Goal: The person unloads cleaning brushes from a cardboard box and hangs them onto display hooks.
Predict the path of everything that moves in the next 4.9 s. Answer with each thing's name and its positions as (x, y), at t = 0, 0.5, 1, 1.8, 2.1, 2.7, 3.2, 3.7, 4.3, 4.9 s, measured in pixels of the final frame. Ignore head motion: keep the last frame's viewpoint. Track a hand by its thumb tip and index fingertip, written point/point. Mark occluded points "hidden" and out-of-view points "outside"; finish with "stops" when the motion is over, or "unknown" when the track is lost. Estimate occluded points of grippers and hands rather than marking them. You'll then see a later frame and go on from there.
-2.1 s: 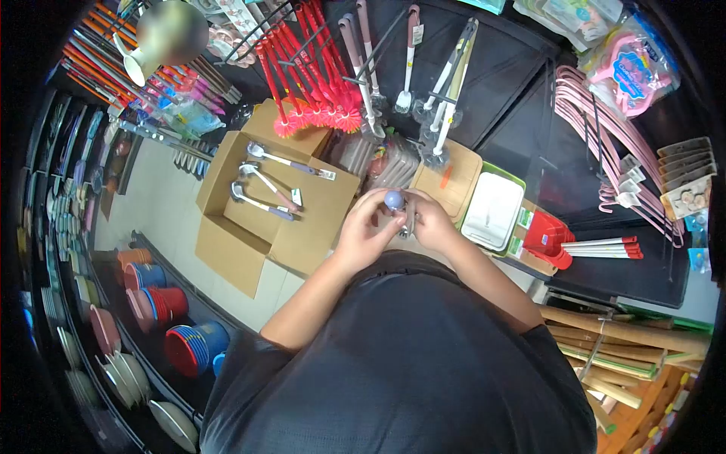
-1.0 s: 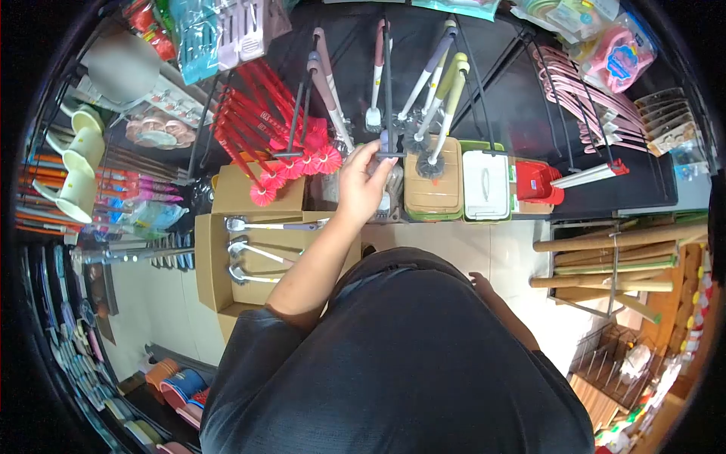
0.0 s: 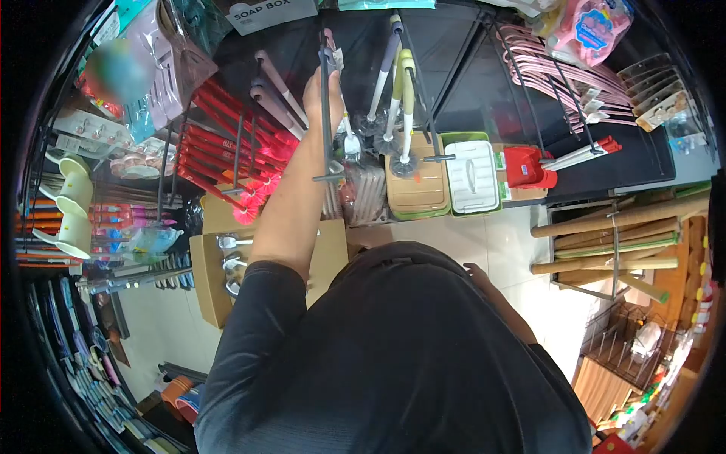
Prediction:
purple-handled white cleaning brush: (234, 289) (234, 289) (234, 289) (234, 289) (206, 324) (241, 372) (310, 398) (471, 346) (452, 300) (348, 253)
left hand: (335, 75)/(333, 72) (366, 203)/(357, 198) (337, 317)/(338, 317) (297, 288)/(304, 287) (289, 289)/(297, 288) (303, 340)/(312, 345) (324, 366)/(323, 371) (415, 305)/(403, 305) (427, 283)/(412, 253) (360, 227)/(352, 210)
right hand: (459, 278)/(464, 264) (486, 268)/(485, 257) (467, 243)/(459, 234) (428, 273)/(425, 261) (430, 275)/(426, 263) (419, 250)/(415, 242) (420, 262)/(409, 251) (441, 280)/(424, 264) (425, 256)/(417, 243) (384, 247)/(381, 216)

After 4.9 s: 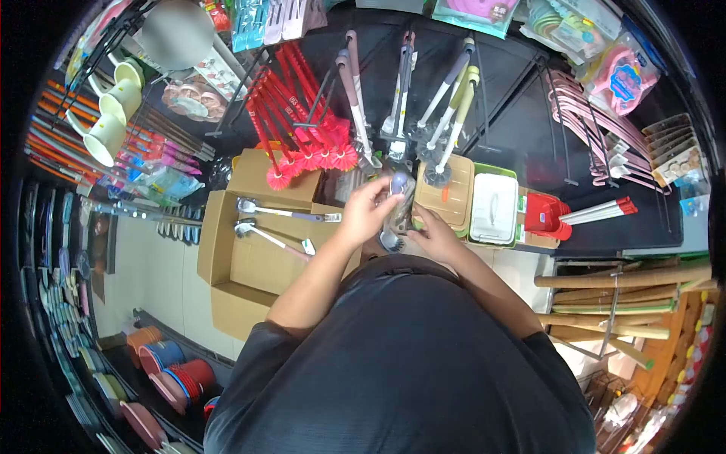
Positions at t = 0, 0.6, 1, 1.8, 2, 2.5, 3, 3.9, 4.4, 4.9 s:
purple-handled white cleaning brush: (395, 209) (395, 173) (393, 160) (395, 115) stops
pink-handled white cleaning brush: (273, 239) (273, 239) (273, 239) (273, 239) (273, 239) (273, 239) (273, 239) (272, 240) (265, 246) (341, 277)
left hand: (402, 201)/(398, 184) (395, 151)/(400, 142) (396, 128)/(400, 118) (405, 75)/(406, 74) (404, 75)/(397, 74) (371, 264)/(367, 267) (333, 329)/(338, 330) (307, 253)/(311, 258) (279, 259)/(289, 261) (346, 315)/(358, 321)
right hand: (412, 234)/(416, 205) (460, 319)/(467, 313) (446, 301)/(453, 292) (461, 291)/(466, 284) (471, 294)/(474, 285) (486, 295)/(485, 289) (466, 265)/(464, 258) (444, 284)/(445, 275) (447, 273)/(447, 265) (443, 248)/(435, 233)

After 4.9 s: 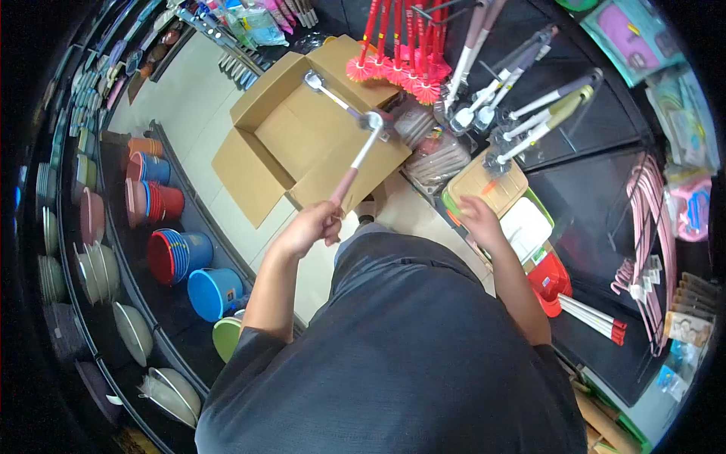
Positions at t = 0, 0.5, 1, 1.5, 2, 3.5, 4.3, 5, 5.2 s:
pink-handled white cleaning brush: (356, 165) (497, 258) (485, 212) (455, 133) (469, 91) (499, 86) (506, 92) stops
left hand: (335, 200)/(341, 215) (436, 223)/(438, 254) (456, 217)/(455, 195) (459, 143)/(458, 131) (475, 111)/(479, 101) (517, 82)/(506, 70) (330, 210)/(329, 211) (359, 136)/(364, 138) (362, 128)/(367, 129)
right hand: (459, 219)/(461, 201) (454, 229)/(460, 210) (453, 212)/(459, 199) (437, 168)/(457, 152) (437, 243)/(457, 240) (450, 283)/(460, 283) (469, 281)/(474, 276) (446, 239)/(451, 237) (447, 250)/(452, 248)

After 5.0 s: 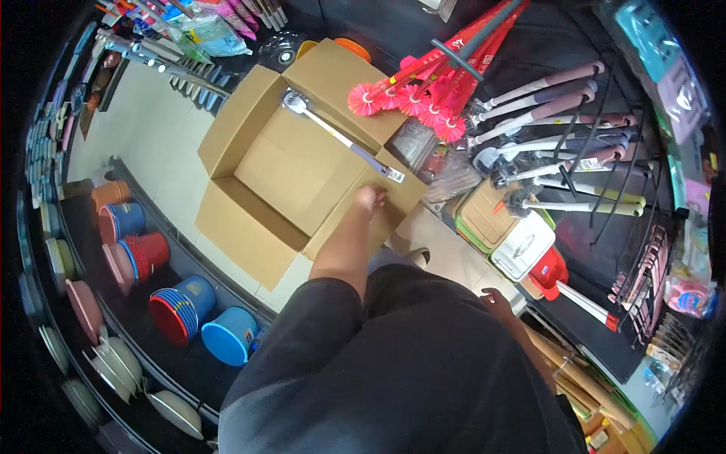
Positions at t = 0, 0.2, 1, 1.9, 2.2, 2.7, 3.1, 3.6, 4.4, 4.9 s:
purple-handled white brush with tag: (339, 136) (338, 135) (329, 179) (499, 332) (517, 307) (517, 247) (530, 231) (539, 190) (527, 164) (527, 164)
left hand: (373, 185)/(379, 185) (374, 171)/(379, 171) (361, 216)/(364, 221) (505, 352)/(487, 360) (529, 331)/(531, 314) (545, 270)/(550, 254) (559, 234)/(567, 220) (584, 194)/(586, 181) (513, 205)/(508, 183) (358, 341)/(349, 341)
right hand: (481, 299)/(483, 292) (482, 309)/(484, 302) (488, 300)/(490, 290) (498, 333)/(493, 326) (513, 309)/(519, 296) (513, 263)/(530, 244) (503, 264)/(518, 249) (468, 314)/(475, 312) (481, 316)/(485, 310) (478, 311)/(478, 304)

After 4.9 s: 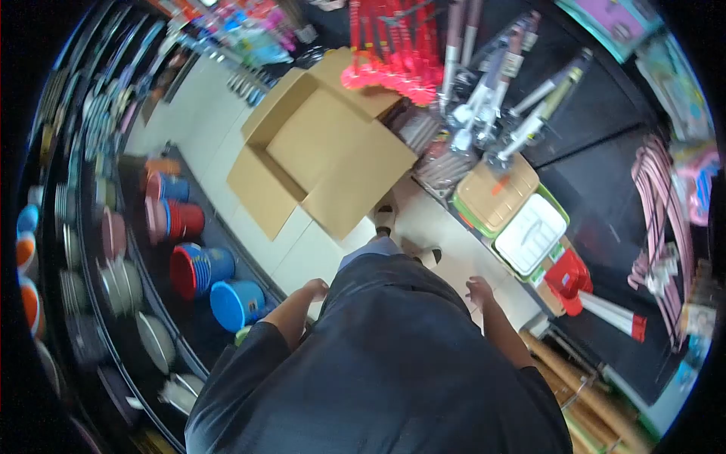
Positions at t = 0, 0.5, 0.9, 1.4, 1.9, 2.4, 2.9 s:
left hand: (331, 289)/(325, 291) (327, 326)/(323, 328) (296, 360)/(299, 363) (297, 364)/(302, 368) (244, 328)/(249, 327) (225, 314)/(231, 314) (202, 288)/(209, 287)
right hand: (465, 283)/(467, 278) (301, 256)/(294, 240) (166, 400)/(161, 400) (124, 373)/(122, 375) (78, 307)/(80, 312) (70, 290)/(73, 296) (158, 216)/(161, 214)

